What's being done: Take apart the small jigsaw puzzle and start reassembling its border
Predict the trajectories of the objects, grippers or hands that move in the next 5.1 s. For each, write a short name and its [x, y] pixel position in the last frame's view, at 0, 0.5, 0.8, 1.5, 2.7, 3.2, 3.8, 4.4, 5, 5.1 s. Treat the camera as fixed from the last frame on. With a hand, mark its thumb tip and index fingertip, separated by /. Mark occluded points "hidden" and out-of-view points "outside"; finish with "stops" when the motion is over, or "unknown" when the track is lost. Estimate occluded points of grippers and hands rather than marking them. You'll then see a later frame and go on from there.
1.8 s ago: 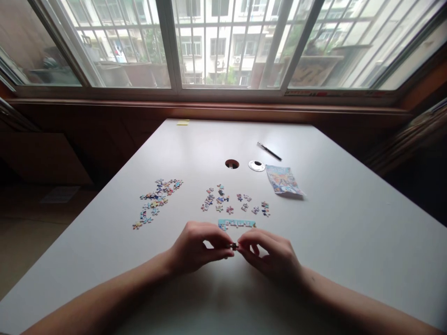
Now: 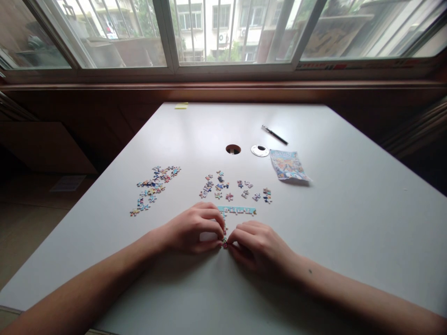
left hand: [221, 242]/[225, 244] [219, 243]/[222, 245] [220, 243]/[222, 246] [221, 243]/[225, 223] [212, 228]/[211, 232] [207, 235]/[207, 233] [207, 235]/[202, 233] stops
right hand: [232, 243]/[232, 247] [241, 248]/[233, 251] [243, 249]/[229, 247] [253, 215]/[245, 212] [253, 250]/[250, 253] stops

